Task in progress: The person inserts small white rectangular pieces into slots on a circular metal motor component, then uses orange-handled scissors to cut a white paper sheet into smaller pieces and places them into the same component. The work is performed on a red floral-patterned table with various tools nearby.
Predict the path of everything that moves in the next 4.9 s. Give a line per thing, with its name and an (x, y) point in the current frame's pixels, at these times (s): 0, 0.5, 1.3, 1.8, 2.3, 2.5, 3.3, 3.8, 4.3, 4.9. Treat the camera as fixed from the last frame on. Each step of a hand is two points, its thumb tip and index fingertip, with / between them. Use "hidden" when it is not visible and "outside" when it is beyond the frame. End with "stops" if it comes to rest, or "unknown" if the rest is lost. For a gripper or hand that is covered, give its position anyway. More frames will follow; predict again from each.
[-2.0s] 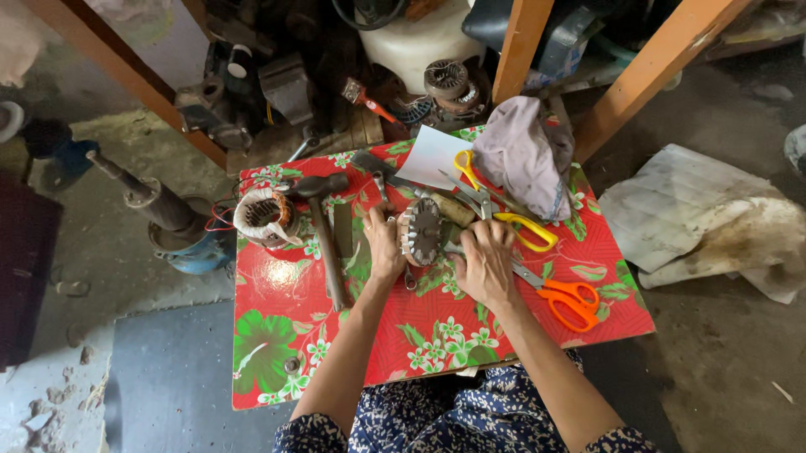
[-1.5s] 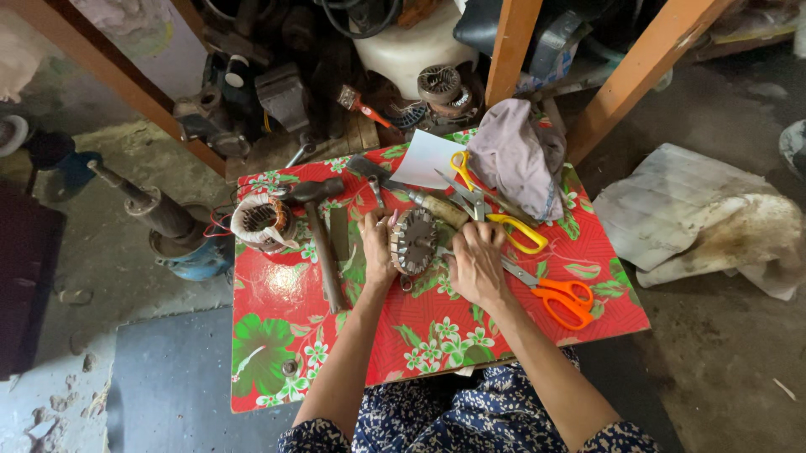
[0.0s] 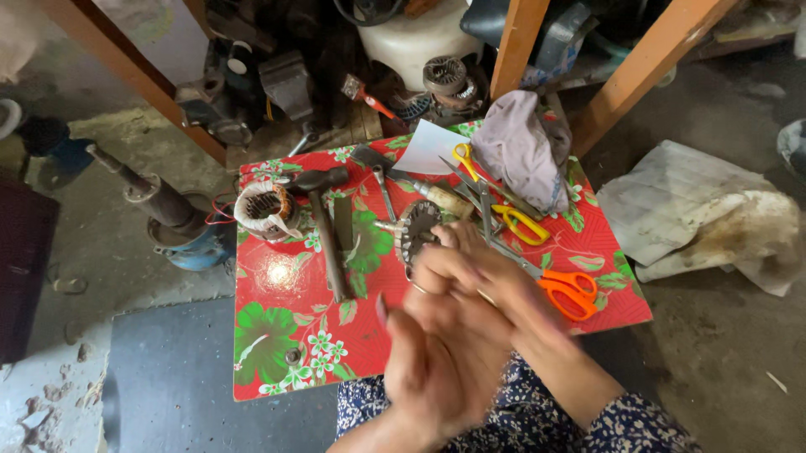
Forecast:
yellow-handled scissors: (486, 194) (486, 194) (486, 194) (486, 194) (486, 194) (486, 194) (486, 194) (486, 194) (483, 199) (507, 191)
small white rectangular paper piece: (452, 244) (452, 244) (452, 244) (452, 244) (451, 248) (451, 250) (455, 259) (446, 259) (445, 263) (460, 240)
left hand: (414, 295)/(460, 278) (420, 274)/(495, 247) (420, 245)/(495, 205) (400, 239)/(397, 226) (442, 288)/(440, 285) (445, 283)/(440, 272) (449, 265)/(452, 261) (443, 258)/(447, 263) (441, 264)/(448, 274) (455, 244)/(457, 246)
right hand: (429, 250)/(432, 227) (426, 248)/(430, 226) (445, 241)/(448, 221) (453, 255)/(462, 235) (459, 261)/(455, 234) (458, 248)/(459, 245) (462, 264)/(460, 250) (468, 252)/(467, 243) (508, 247)/(514, 221) (550, 219)/(552, 215)

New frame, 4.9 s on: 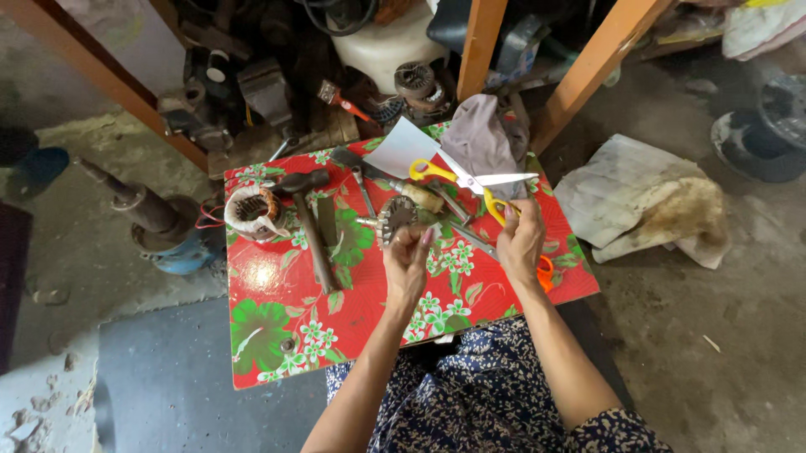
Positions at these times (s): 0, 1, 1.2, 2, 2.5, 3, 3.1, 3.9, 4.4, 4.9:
orange-handled scissors: (526, 264) (486, 255) (459, 257) (450, 275) (472, 276) (477, 270) (478, 270) (472, 268) stops
left hand: (428, 233)/(431, 235) (430, 241)/(434, 241) (437, 242)/(440, 243) (428, 216)/(432, 219) (428, 215)/(428, 206) (427, 215)/(428, 211) stops
right hand: (510, 207)/(512, 204) (482, 252)/(480, 236) (454, 247)/(456, 237) (476, 293)/(449, 264) (488, 299)/(480, 255) (477, 299)/(476, 259) (478, 300)/(478, 259) (472, 299)/(471, 259) stops

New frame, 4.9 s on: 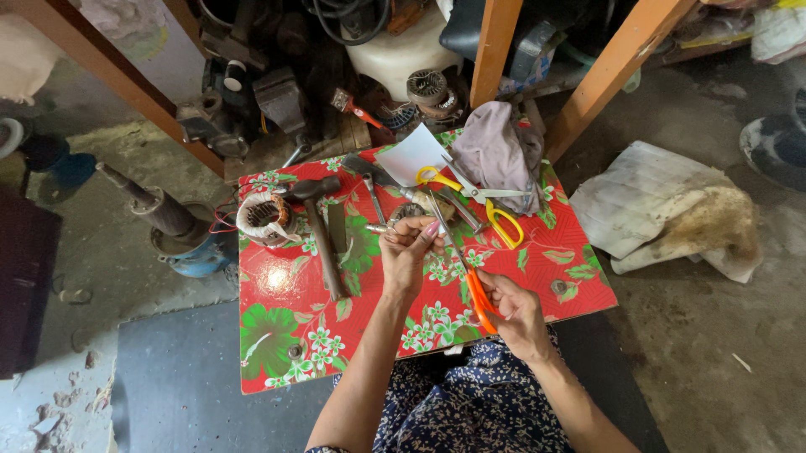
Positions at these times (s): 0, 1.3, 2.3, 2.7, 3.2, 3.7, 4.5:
round slotted metal motor core with shaft: (404, 219) (404, 219) (404, 219) (404, 219) (404, 219) (404, 219) (391, 235)
orange-handled scissors: (472, 278) (487, 226) (504, 251) stops
small white rectangular paper piece: (436, 226) (450, 266) (451, 269) (449, 272) (441, 267) (429, 262) (394, 238)
left hand: (433, 227)/(435, 222) (453, 264)/(456, 258) (446, 276)/(446, 261) (443, 270)/(445, 264) (438, 268)/(438, 263) (423, 272)/(426, 257) (408, 252)/(392, 241)
right hand: (475, 310)/(475, 270) (481, 251)/(484, 241) (457, 271)/(454, 266) (455, 273)/(451, 268) (446, 277)/(446, 265) (436, 265)/(434, 262) (399, 235)/(400, 234)

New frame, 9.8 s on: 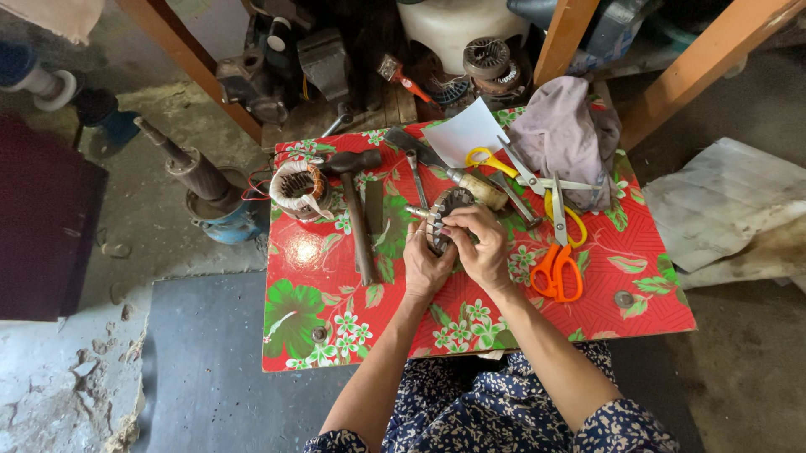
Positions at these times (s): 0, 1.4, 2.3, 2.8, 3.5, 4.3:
left hand: (452, 242)/(439, 221) (444, 246)/(431, 221) (437, 246)/(428, 220) (437, 245)/(434, 227) (438, 248)/(426, 219) (424, 257)/(415, 248)
right hand: (447, 224)/(448, 220) (463, 232)/(447, 218) (455, 244)/(440, 228) (453, 245)/(439, 230) (511, 232)/(507, 213) (493, 237)/(505, 232)

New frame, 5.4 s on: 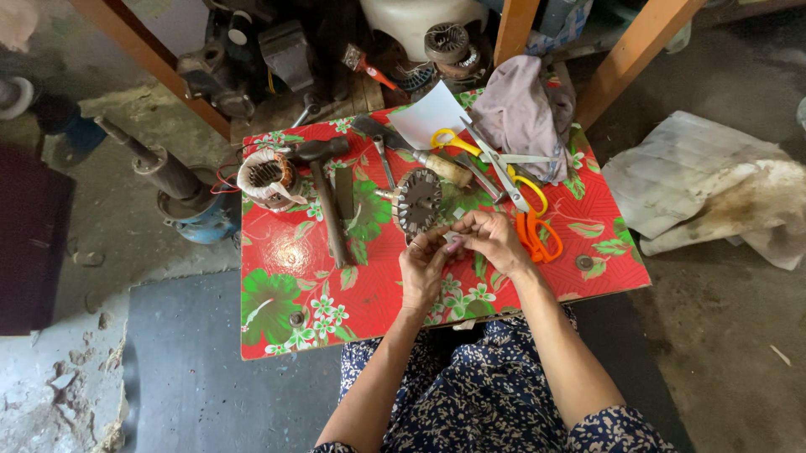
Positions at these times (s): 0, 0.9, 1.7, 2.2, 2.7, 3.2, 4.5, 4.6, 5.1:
small white rectangular paper piece: (452, 238) (457, 242) (448, 245) (448, 240) (448, 243) (449, 238) (443, 215) (439, 200) (416, 186)
left hand: (453, 244)/(450, 230) (451, 241)/(449, 239) (448, 247)/(439, 232) (446, 242)/(442, 245) (447, 245)/(443, 248) (445, 241)/(446, 245) (427, 229)/(400, 221) (429, 222)/(381, 210) (424, 212)/(406, 210)
right hand: (458, 240)/(455, 231) (458, 248)/(455, 242) (457, 251)/(452, 244) (456, 251)/(449, 235) (455, 254)/(453, 244) (457, 251)/(457, 242) (449, 220)/(446, 217) (442, 203)/(441, 199) (423, 186)/(422, 182)

